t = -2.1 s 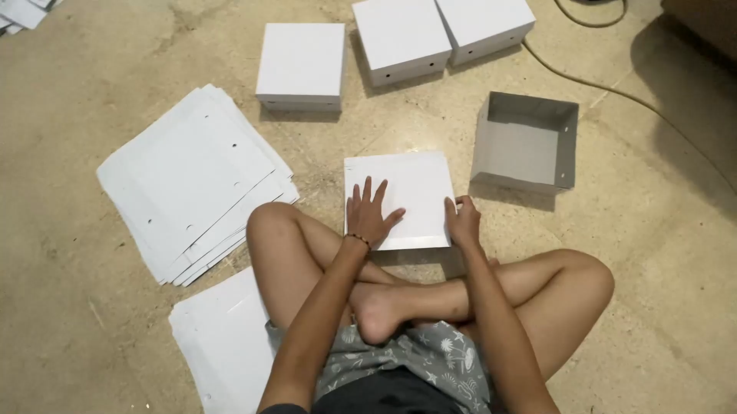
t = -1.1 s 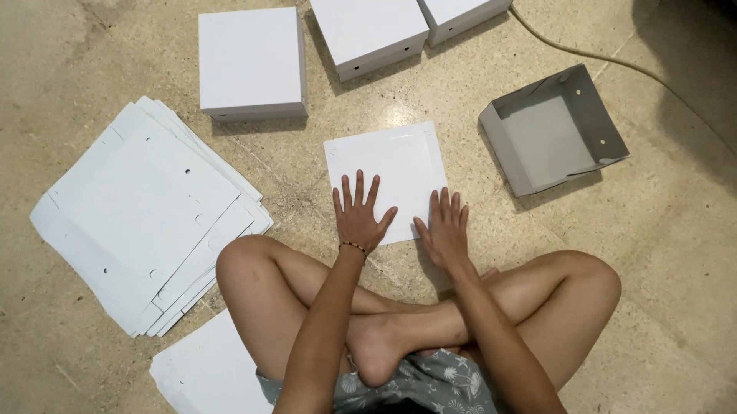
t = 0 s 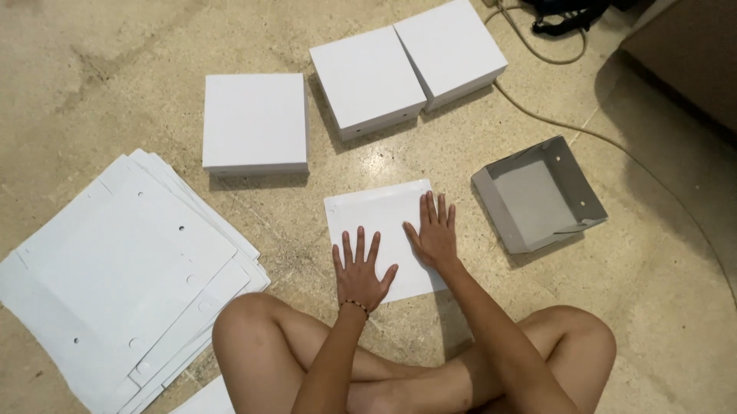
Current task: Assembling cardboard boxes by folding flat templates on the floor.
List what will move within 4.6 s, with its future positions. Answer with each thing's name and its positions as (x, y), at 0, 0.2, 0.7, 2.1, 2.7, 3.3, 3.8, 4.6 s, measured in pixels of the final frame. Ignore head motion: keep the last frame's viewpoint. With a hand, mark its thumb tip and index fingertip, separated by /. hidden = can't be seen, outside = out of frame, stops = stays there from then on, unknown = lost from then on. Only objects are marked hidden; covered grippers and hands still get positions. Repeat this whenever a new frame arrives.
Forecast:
left hand: (397, 266)/(378, 235) (397, 265)/(377, 235) (396, 266)/(377, 232) (397, 261)/(379, 228) (397, 261)/(380, 227) (397, 262)/(380, 229) (399, 261)/(377, 231) (360, 203)/(334, 185)
right hand: (404, 222)/(422, 198) (397, 191)/(415, 170) (409, 256)/(430, 227) (401, 213)/(420, 186) (403, 200)/(424, 175) (410, 247)/(431, 218) (407, 246)/(423, 219) (417, 255)/(433, 229)

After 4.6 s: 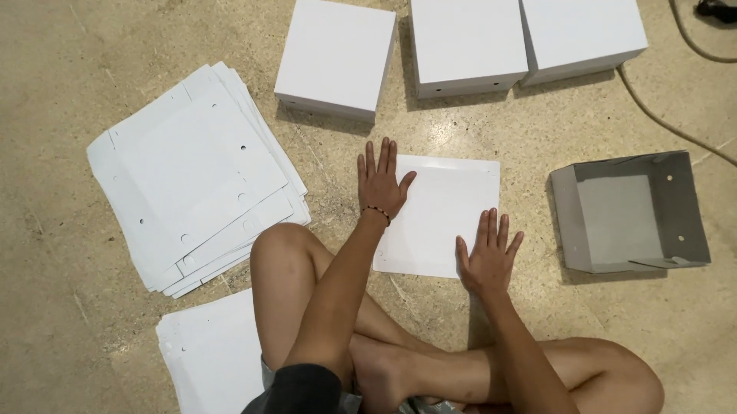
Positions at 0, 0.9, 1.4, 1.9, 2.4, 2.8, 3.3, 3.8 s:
flat white and grey cardboard lid template: (439, 215) (436, 215) (437, 216) (435, 216) (455, 217) (444, 197) (444, 202) (444, 207)
left hand: (416, 170)/(394, 145) (416, 171)/(393, 146) (423, 221)/(397, 192) (437, 254)/(415, 224) (404, 229)/(408, 201) (420, 221)/(402, 188) (417, 221)/(403, 188) (446, 192)/(439, 164)
right hand: (460, 238)/(485, 215) (456, 237)/(482, 214) (457, 240)/(483, 219) (454, 241)/(481, 219) (440, 277)/(465, 260) (447, 190)/(470, 168) (459, 234)/(485, 211) (457, 242)/(483, 221)

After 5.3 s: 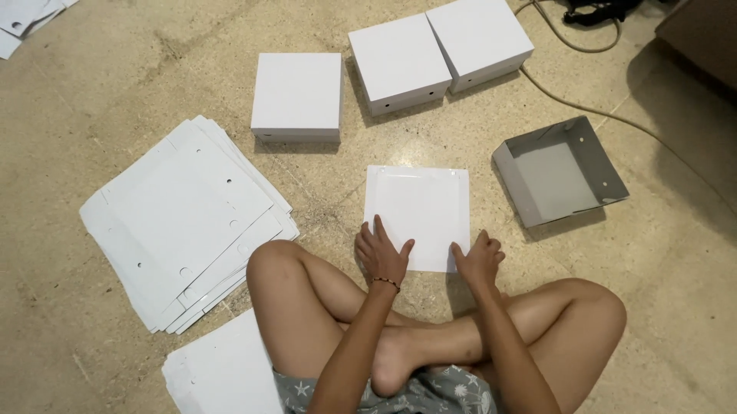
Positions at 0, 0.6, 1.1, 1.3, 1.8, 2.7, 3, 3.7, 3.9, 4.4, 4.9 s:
flat white and grey cardboard lid template: (417, 217) (426, 226) (426, 191) (425, 202) stops
left hand: (413, 239)/(377, 218) (409, 257)/(383, 232) (380, 223)/(385, 216) (397, 243)/(375, 223) (416, 276)/(411, 250) (383, 245)/(382, 241) (402, 264)/(384, 245) (395, 242)/(389, 240) (402, 244)/(392, 243) (411, 247)/(388, 244) (420, 241)/(404, 250)
right hand: (453, 246)/(485, 235) (460, 242)/(473, 242) (412, 248)/(419, 236) (386, 285)/(394, 254) (489, 244)/(480, 224) (477, 239)/(481, 236) (467, 268)/(478, 240) (464, 242)/(472, 241) (442, 242)/(468, 240) (453, 243)/(476, 248) (432, 238)/(463, 245)

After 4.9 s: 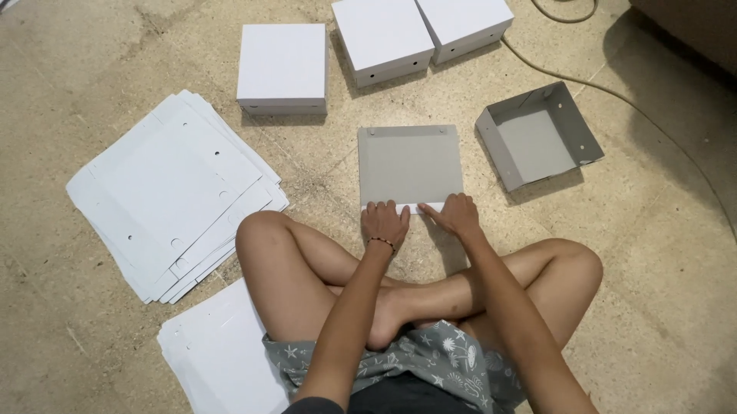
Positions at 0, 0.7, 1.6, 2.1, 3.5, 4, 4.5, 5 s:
flat white and grey cardboard lid template: (410, 170) (409, 169) (406, 172) (406, 174) (391, 190) (394, 184) (396, 185) (397, 177)
left hand: (407, 207)/(392, 218) (417, 203)/(388, 214) (394, 208)/(379, 217) (401, 209)/(378, 215) (352, 245)/(372, 200) (343, 228)/(350, 207) (340, 219)/(345, 208) (365, 220)/(347, 214)
right hand: (419, 205)/(450, 212) (418, 204)/(451, 208) (439, 207)/(456, 217) (424, 210)/(451, 215) (451, 237)/(444, 204) (441, 232)/(444, 206) (441, 214)/(441, 214) (436, 221)/(443, 217)

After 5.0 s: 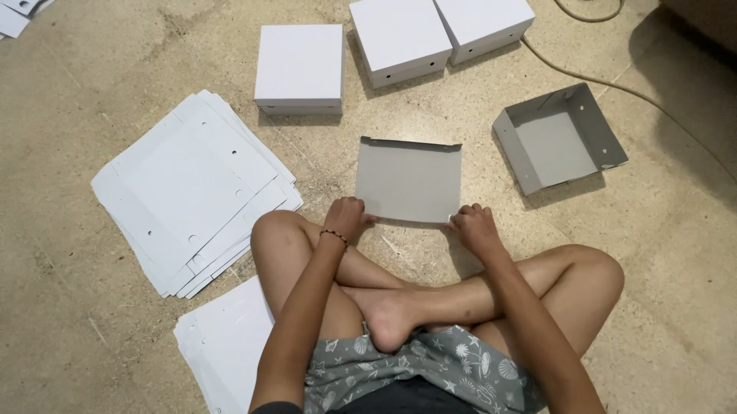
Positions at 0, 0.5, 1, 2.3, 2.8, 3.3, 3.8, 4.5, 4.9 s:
left hand: (376, 223)/(358, 217) (372, 214)/(364, 212) (397, 223)/(371, 214) (410, 215)/(375, 210) (409, 220)/(370, 213) (391, 219)/(367, 214) (380, 205)/(383, 182) (371, 224)/(373, 217) (375, 253)/(371, 222)
right hand: (448, 225)/(454, 221) (442, 221)/(446, 220) (419, 223)/(446, 220) (412, 218)/(442, 217) (412, 221)/(440, 223) (422, 224)/(444, 226) (410, 239)/(429, 238) (462, 226)/(459, 206) (470, 216)/(463, 209)

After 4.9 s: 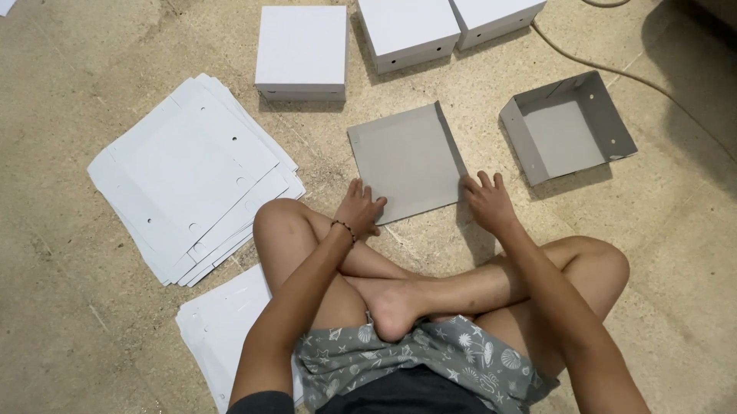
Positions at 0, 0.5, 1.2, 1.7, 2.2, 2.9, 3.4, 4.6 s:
left hand: (378, 234)/(375, 203) (381, 213)/(375, 199) (384, 201)/(378, 191) (416, 201)/(393, 199) (391, 204)/(386, 195) (391, 194)/(382, 191) (385, 198)/(368, 199) (392, 197)/(375, 200)
right hand: (476, 199)/(469, 192) (467, 202)/(469, 200) (459, 203)/(470, 191) (419, 204)/(455, 198) (439, 204)/(458, 203) (440, 198)/(461, 201) (447, 200)/(463, 204) (441, 203)/(461, 206)

